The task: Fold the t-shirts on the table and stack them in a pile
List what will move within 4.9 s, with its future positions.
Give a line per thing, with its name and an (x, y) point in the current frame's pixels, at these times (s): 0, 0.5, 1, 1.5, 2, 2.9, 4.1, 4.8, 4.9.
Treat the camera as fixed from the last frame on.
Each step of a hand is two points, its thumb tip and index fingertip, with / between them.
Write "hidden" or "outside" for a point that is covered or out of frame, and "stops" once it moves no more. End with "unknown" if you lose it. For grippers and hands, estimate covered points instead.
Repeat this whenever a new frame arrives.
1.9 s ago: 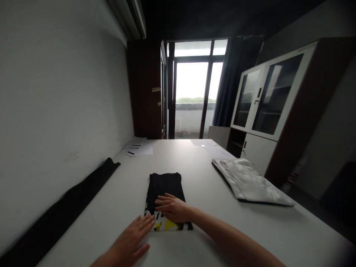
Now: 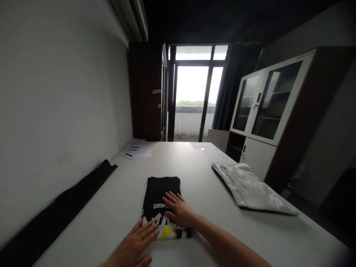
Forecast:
black t-shirt with white and yellow print: (165, 205) (165, 205) (163, 205) (163, 200) (162, 199) stops
left hand: (148, 261)/(162, 232) (150, 260)/(161, 232) (159, 210)/(159, 197) (158, 197)/(155, 186) (153, 189)/(149, 181) (157, 181)/(153, 176) (155, 221)/(155, 199) (154, 213)/(151, 194) (154, 214)/(152, 195)
right hand: (165, 215)/(162, 198) (165, 186)/(168, 177) (171, 212)/(174, 197) (168, 190)/(173, 181) (169, 182)/(174, 176) (166, 183)/(169, 175) (168, 207)/(170, 192) (168, 206)/(170, 190) (165, 210)/(167, 193)

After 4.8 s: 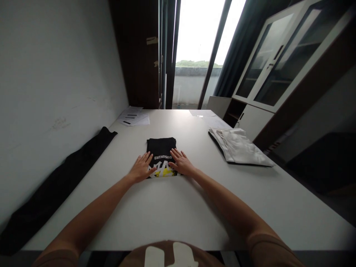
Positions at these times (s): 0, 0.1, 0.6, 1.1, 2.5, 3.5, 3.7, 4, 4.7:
black t-shirt with white and yellow print: (162, 156) (162, 156) (162, 156) (162, 156) (162, 156) (165, 164) stops
left hand: (157, 168)/(153, 155) (157, 168)/(154, 155) (156, 168)/(155, 155) (154, 166)/(153, 155) (159, 169)/(160, 159) (167, 184)/(167, 184) (165, 179)/(170, 175) (162, 175)/(164, 163) (151, 161)/(151, 153)
right hand: (169, 162)/(170, 151) (166, 165)/(167, 153) (165, 165)/(167, 153) (167, 163)/(167, 153) (176, 148)/(179, 142) (175, 150)/(178, 143) (170, 153)/(171, 145) (176, 149)/(178, 144) (171, 153)/(172, 147)

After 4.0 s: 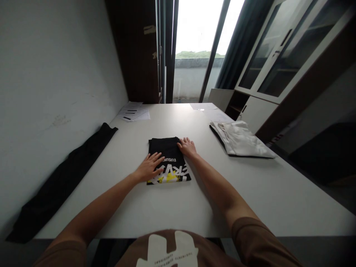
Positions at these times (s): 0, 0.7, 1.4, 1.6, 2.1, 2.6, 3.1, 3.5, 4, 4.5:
left hand: (163, 169)/(165, 157) (152, 156)/(151, 148) stops
right hand: (177, 144)/(179, 138) (171, 147)/(172, 141) (174, 146)/(176, 140) unknown

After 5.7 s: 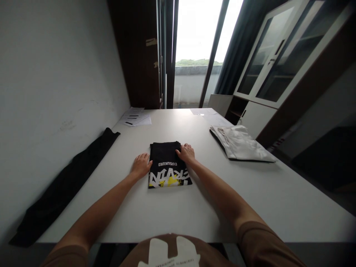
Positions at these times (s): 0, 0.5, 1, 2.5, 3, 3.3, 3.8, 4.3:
black t-shirt with white and yellow print: (168, 163) (168, 164) (164, 167) (181, 139) (241, 128) (247, 139) (242, 146) (238, 139)
right hand: (177, 150)/(181, 149) (173, 153)/(175, 145) (163, 155)/(160, 157) (185, 135)/(185, 137) (241, 122)/(243, 121) (241, 130)/(245, 131) (246, 141)/(256, 142) (247, 130)/(250, 125)

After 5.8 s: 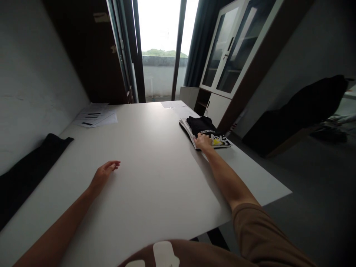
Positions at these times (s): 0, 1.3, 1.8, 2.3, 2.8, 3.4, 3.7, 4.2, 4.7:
black t-shirt with grey Nike logo: (29, 171) outside (41, 196) (121, 196) (128, 199) (138, 194) (139, 194) (121, 198) (131, 176)
left hand: (116, 164)/(119, 163) (28, 191)/(11, 195) (106, 166)/(106, 165) (110, 167)/(110, 164) (133, 191)/(137, 186) (127, 172)/(129, 177) (116, 162)/(116, 166) (119, 163)/(119, 161) (114, 165)/(115, 162)
right hand: (195, 138)/(199, 137) (163, 146)/(162, 146) (144, 148)/(143, 147) (138, 150)/(138, 148) (131, 158)/(140, 152) (138, 144)/(138, 145) (131, 155)/(136, 150) (129, 137)/(132, 142) (167, 132)/(167, 136)

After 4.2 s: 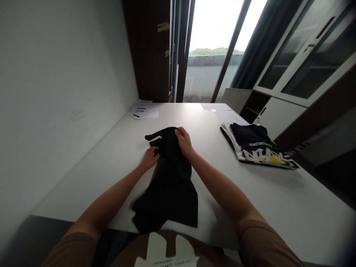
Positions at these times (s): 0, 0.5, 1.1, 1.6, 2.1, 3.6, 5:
black t-shirt with grey Nike logo: (171, 178) (176, 165) (161, 168) (161, 171) (160, 157) (163, 171) (167, 176)
left hand: (158, 153)/(158, 151) (154, 154)/(155, 152) (155, 156)/(156, 153) (155, 158)/(156, 158) (146, 151)/(148, 147) (149, 162)/(147, 151) (151, 159)/(150, 150)
right hand: (174, 132)/(174, 136) (208, 134)/(207, 139) (168, 150)/(170, 148) (176, 145)/(176, 145) (205, 134)/(202, 137) (199, 205)/(201, 202) (207, 139)/(209, 136)

